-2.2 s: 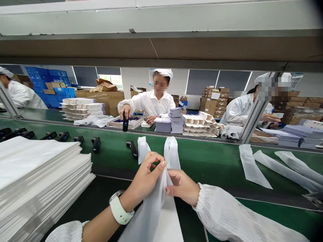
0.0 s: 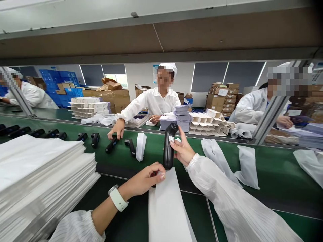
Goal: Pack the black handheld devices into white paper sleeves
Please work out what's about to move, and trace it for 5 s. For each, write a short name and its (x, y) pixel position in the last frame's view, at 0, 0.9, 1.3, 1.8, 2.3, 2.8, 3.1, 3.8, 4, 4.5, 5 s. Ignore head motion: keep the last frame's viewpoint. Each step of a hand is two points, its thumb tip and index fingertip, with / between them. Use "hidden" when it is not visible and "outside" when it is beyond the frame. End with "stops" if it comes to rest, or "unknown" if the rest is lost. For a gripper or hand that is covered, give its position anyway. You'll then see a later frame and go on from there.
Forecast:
white paper sleeve: (171, 205) hidden (189, 155) (285, 177) stops
white paper sleeve: hidden (179, 232) (179, 232) (168, 219) (163, 220) (165, 210) (166, 211) (173, 210) (165, 210) (153, 213) (245, 178)
white paper sleeve: hidden hidden hidden hidden hidden hidden hidden hidden hidden (177, 229) (166, 217)
black handheld device: (130, 147) (130, 147) (130, 147) (130, 147) (130, 147) (165, 149) (169, 144) (169, 148) (167, 167) hidden hidden
left hand: (166, 175)/(163, 181) (164, 151)/(162, 157) (166, 172)/(165, 168) (163, 187)/(158, 190) (167, 190)/(162, 191) (165, 177)/(163, 180) (164, 174)/(164, 177) (168, 174)/(168, 177) (162, 161)/(163, 165) (162, 160)/(162, 155) (165, 198)/(160, 193)
right hand: (170, 142)/(177, 128) (183, 190)/(162, 167) (187, 140)/(184, 140) (168, 180)/(165, 178) (169, 186)/(172, 187) (167, 153)/(166, 142) (171, 138)/(176, 124) (173, 140)/(175, 132) (170, 153)/(166, 158) (170, 163)/(169, 152) (180, 161)/(180, 152)

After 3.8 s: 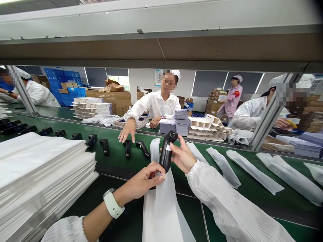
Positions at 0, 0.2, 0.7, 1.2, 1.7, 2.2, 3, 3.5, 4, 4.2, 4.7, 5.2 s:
white paper sleeve: (167, 205) (159, 203) (149, 207) (230, 180) stops
white paper sleeve: hidden hidden (170, 227) (160, 216) (157, 217) (155, 215) (128, 226) (150, 221) (196, 169) (246, 181) stops
white paper sleeve: hidden hidden hidden hidden hidden hidden (167, 231) (167, 231) (167, 231) (158, 218) stops
black handheld device: (167, 151) (164, 169) hidden hidden hidden hidden hidden hidden hidden hidden hidden hidden
black handheld device: (143, 149) (143, 149) (143, 149) (143, 149) (143, 149) (166, 152) (157, 165) hidden hidden hidden hidden hidden
black handheld device: (104, 146) (104, 146) (104, 146) (104, 146) (104, 146) (104, 146) (104, 146) (104, 146) (104, 146) (104, 146) (104, 146) (185, 159)
left hand: (164, 175)/(164, 178) (160, 162)/(160, 166) (159, 162)/(160, 157) (160, 199)/(156, 193) (163, 192)/(158, 192) (164, 191)/(158, 194) (164, 162)/(163, 167) (165, 157)/(163, 165) (159, 201)/(155, 193) (159, 190)/(155, 192) (164, 193)/(161, 193) (163, 178)/(154, 188)
right hand: (171, 143)/(173, 135) (168, 155)/(163, 160) (167, 164)/(167, 155) (177, 163)/(178, 155) (164, 184)/(163, 187) (171, 157)/(171, 149) (170, 155)/(164, 161) (175, 174)/(161, 172) (203, 144)/(204, 142) (179, 164)/(179, 157) (165, 187)/(166, 188) (188, 163)/(186, 155)

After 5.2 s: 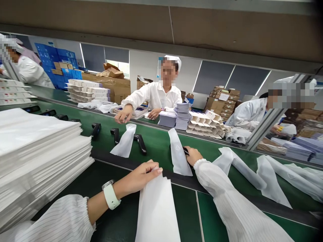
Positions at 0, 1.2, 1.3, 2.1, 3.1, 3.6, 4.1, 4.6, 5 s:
white paper sleeve: (157, 208) (155, 203) (176, 161) (231, 163) stops
white paper sleeve: hidden (171, 218) (171, 218) (152, 206) (157, 210) (157, 203) (177, 153) (185, 155) (185, 155)
white paper sleeve: hidden hidden hidden hidden hidden (171, 221) (171, 221) (157, 209) (156, 210)
black handheld device: (140, 143) (140, 143) (140, 143) (140, 143) (171, 146) (168, 158) hidden hidden hidden
left hand: (163, 169)/(153, 178) (160, 153)/(160, 154) (160, 161)/(159, 158) (158, 179)/(159, 170) (165, 179)/(162, 184) (164, 160)/(161, 167) (160, 188)/(159, 172) (156, 182)/(152, 181) (162, 184)/(156, 184)
right hand: (186, 156)/(185, 149) (171, 154)/(164, 161) (188, 135)/(181, 142) (161, 175)/(160, 173) (177, 139)/(179, 128) (173, 151)/(165, 152) (191, 128)/(186, 135) (160, 177)/(160, 176) (162, 179)/(163, 182)

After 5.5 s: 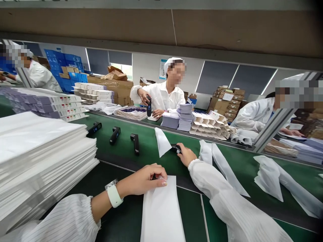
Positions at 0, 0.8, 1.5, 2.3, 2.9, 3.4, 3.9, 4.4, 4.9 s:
white paper sleeve: (164, 210) (150, 209) (249, 179) stops
white paper sleeve: hidden (170, 224) (161, 209) (160, 214) (160, 207) (160, 190) (203, 161) stops
white paper sleeve: hidden hidden hidden hidden hidden (171, 230) (163, 208) (160, 211) (162, 200)
black handheld device: (135, 143) (135, 143) (135, 143) (168, 148) (169, 147) hidden hidden hidden hidden
black handheld device: (115, 135) (115, 135) (115, 135) (115, 135) (115, 135) (115, 135) (115, 135) (115, 135) (184, 150)
left hand: (168, 182)/(165, 185) (167, 162)/(165, 167) (162, 182)/(156, 183) (168, 181)/(162, 184) (165, 167)/(162, 172) (162, 164)/(163, 158) (159, 181)/(150, 182) (166, 180)/(160, 181) (168, 182)/(165, 184)
right hand: (178, 154)/(178, 145) (172, 184)/(165, 184) (179, 161)/(178, 154) (169, 155)/(170, 148) (172, 143)/(173, 138) (182, 145)/(178, 150) (177, 159)/(175, 153) (164, 181)/(169, 178) (184, 154)/(185, 146)

